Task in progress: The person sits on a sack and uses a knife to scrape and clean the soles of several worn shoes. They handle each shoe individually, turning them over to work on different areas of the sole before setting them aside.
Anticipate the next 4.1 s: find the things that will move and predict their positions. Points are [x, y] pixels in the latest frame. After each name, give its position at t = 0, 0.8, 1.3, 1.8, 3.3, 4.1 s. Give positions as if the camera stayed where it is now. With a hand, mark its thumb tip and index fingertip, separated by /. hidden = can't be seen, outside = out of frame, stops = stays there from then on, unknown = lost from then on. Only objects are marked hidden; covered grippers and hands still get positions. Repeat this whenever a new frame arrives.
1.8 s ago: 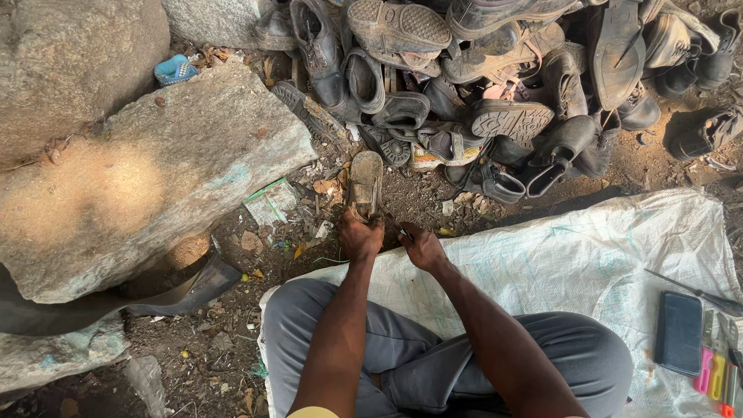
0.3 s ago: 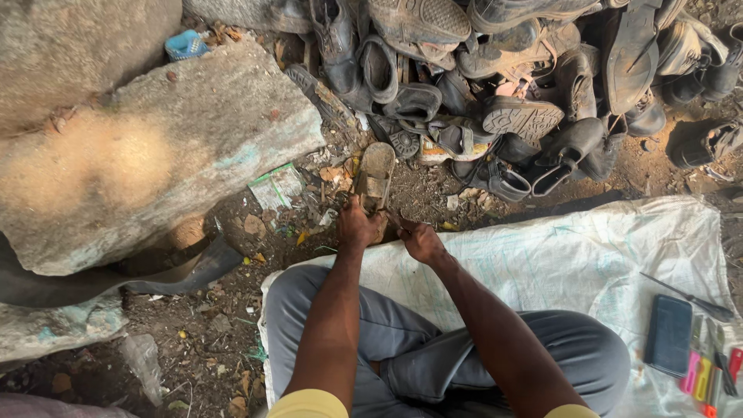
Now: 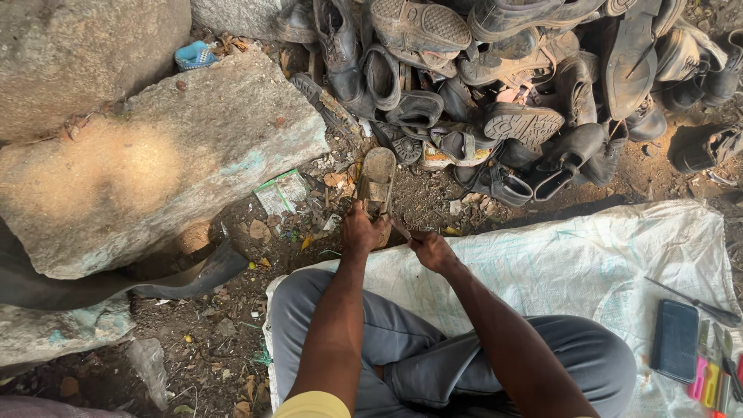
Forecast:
knife with steel blade: [402, 230] [391, 229] [396, 236] [392, 254] [413, 221] [411, 219]
worn brown sandal: [376, 189] [377, 189] [378, 188] [379, 188] [356, 198] [369, 197]
left hand: [385, 220]/[356, 201] [376, 217]/[354, 200] [375, 216]/[355, 201] [369, 210]/[355, 202] [399, 201]/[393, 190] [402, 177]/[400, 170]
right hand: [406, 242]/[401, 238] [397, 242]/[395, 231] [407, 251]/[405, 244] [404, 267]/[403, 257] [415, 232]/[414, 228] [409, 227]/[413, 224]

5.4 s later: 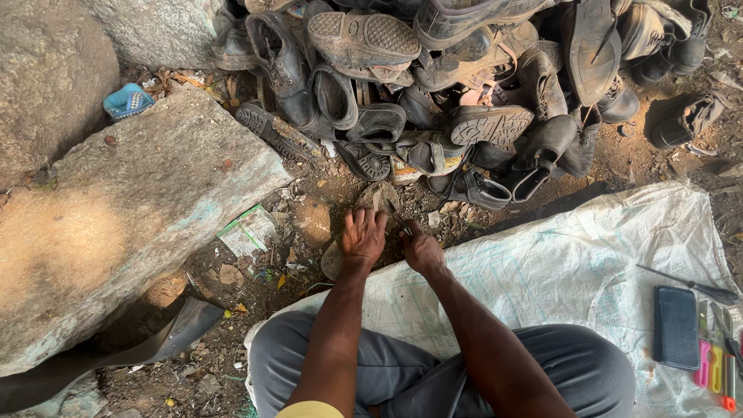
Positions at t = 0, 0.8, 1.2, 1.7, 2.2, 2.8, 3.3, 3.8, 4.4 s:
knife with steel blade: [403, 223] [399, 220] [397, 247] [388, 236] [390, 251] [383, 261] [377, 267] [376, 259] [371, 291]
left hand: [378, 223]/[379, 213] [379, 227]/[385, 216] [382, 227]/[377, 215] [376, 221]/[379, 210] [373, 217]/[372, 202] [371, 215]/[371, 202] [370, 214]/[370, 199] [370, 206]/[373, 198] [357, 191]/[364, 187]
right hand: [403, 232]/[405, 223] [404, 231]/[403, 225] [400, 259]/[404, 248] [394, 249]/[395, 241] [394, 268]/[397, 255] [383, 273]/[389, 258] [382, 284]/[387, 275] [375, 269]/[381, 261] [370, 302]/[373, 286]

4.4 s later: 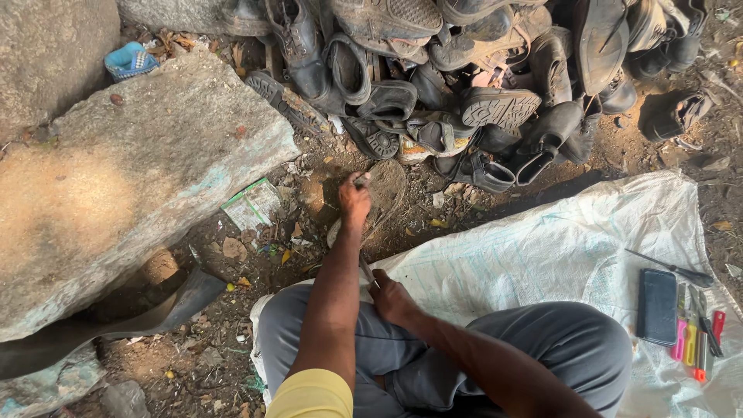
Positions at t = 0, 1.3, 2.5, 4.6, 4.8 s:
knife with steel blade: [368, 272] hidden [477, 193] [455, 206] [459, 209]
worn brown sandal: [370, 206] [376, 234] [422, 226] [185, 351] [226, 280]
left hand: [356, 170]/[362, 167] outside/[712, 27] [411, 283]/[381, 242] [210, 379]/[201, 369] [237, 326]/[197, 315]
right hand: [367, 283]/[371, 267] [421, 287]/[413, 277] [460, 211]/[455, 217] [451, 245]/[448, 238] [451, 245]/[453, 250]

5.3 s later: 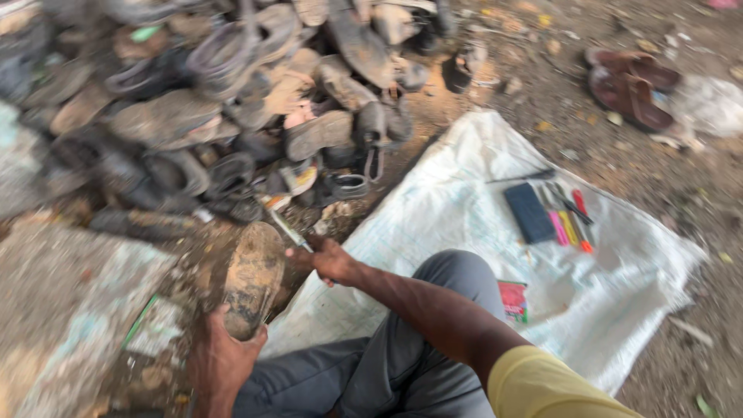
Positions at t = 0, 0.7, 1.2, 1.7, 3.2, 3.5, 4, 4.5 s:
knife with steel blade: [291, 232] [316, 192] [312, 196] [281, 221] [274, 267] [278, 269] stops
worn brown sandal: [252, 279] [278, 236] outside outside stops
olive-grey strapped sandal: [288, 180] [288, 180] [288, 180] [288, 180] [274, 250] [272, 252] stops
left hand: [262, 328]/[220, 306] [277, 287]/[230, 247] outside [177, 314]/[192, 321] [265, 278]/[250, 279] [262, 279]/[250, 276] [263, 266]/[235, 270] [261, 271]/[247, 277]
right hand: [290, 251]/[302, 252] [302, 217]/[309, 226] [304, 229]/[305, 230] [289, 241]/[299, 242] [288, 276]/[292, 268] [291, 280]/[292, 269] [294, 284]/[294, 276] [291, 284]/[289, 274]

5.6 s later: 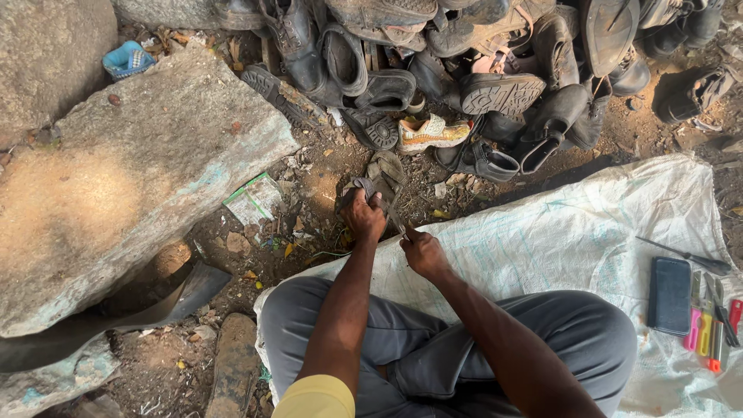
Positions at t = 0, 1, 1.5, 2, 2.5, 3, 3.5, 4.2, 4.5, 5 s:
knife with steel blade: [397, 223] [389, 223] [389, 235] [390, 233] [387, 243] [385, 238] [385, 222] [378, 222] [375, 223] [369, 223]
olive-grey strapped sandal: [381, 188] [383, 192] [383, 189] [384, 189] [376, 204] [376, 201] [377, 198] stops
left hand: [380, 195]/[367, 197] [376, 202]/[362, 190] [371, 206]/[360, 187] [372, 204]/[362, 191] [358, 190]/[353, 197] [352, 209]/[355, 187] [354, 197]/[350, 195] [353, 202]/[349, 201] [351, 198]/[345, 197] [351, 197]/[334, 188]
right hand: [404, 241]/[406, 228] [389, 240]/[393, 227] [391, 256]/[393, 242] [387, 244]/[387, 226] [391, 261]/[394, 244] [390, 260]/[394, 244] [385, 237]/[386, 217] [368, 207]/[372, 222] [370, 220]/[375, 203] [376, 240]/[374, 218]

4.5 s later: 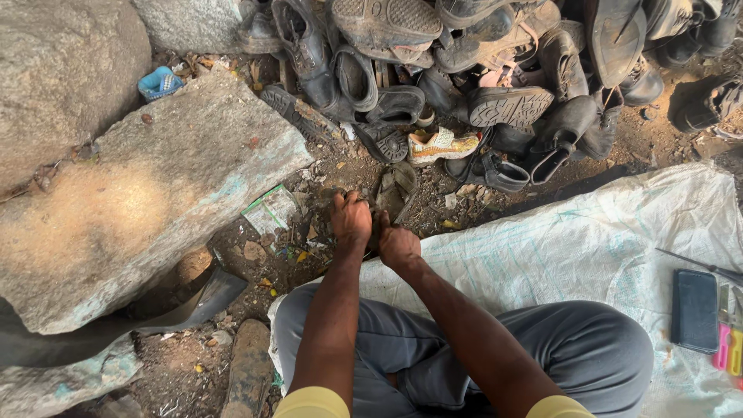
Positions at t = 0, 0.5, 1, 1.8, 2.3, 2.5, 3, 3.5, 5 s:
knife with steel blade: [389, 230] [383, 230] [381, 235] [437, 198] outside outside [512, 167] [487, 167] hidden
olive-grey strapped sandal: [391, 201] [393, 203] [392, 208] [397, 210] [403, 199] [403, 196] [350, 219] [289, 272] [398, 196]
left hand: [366, 206]/[360, 206] [366, 206]/[349, 197] [361, 211]/[351, 210] [385, 212]/[389, 207] [411, 235]/[379, 201] [411, 230]/[381, 200] [349, 263]/[317, 225] [289, 316]/[262, 299] [406, 239]/[393, 215]
right hand: [384, 228]/[389, 211] [390, 247]/[388, 225] [389, 247]/[388, 227] [423, 230]/[435, 214] outside [701, 98]/[741, 85] [500, 198]/[522, 170] [482, 199]/[498, 165] [451, 217]/[446, 201]

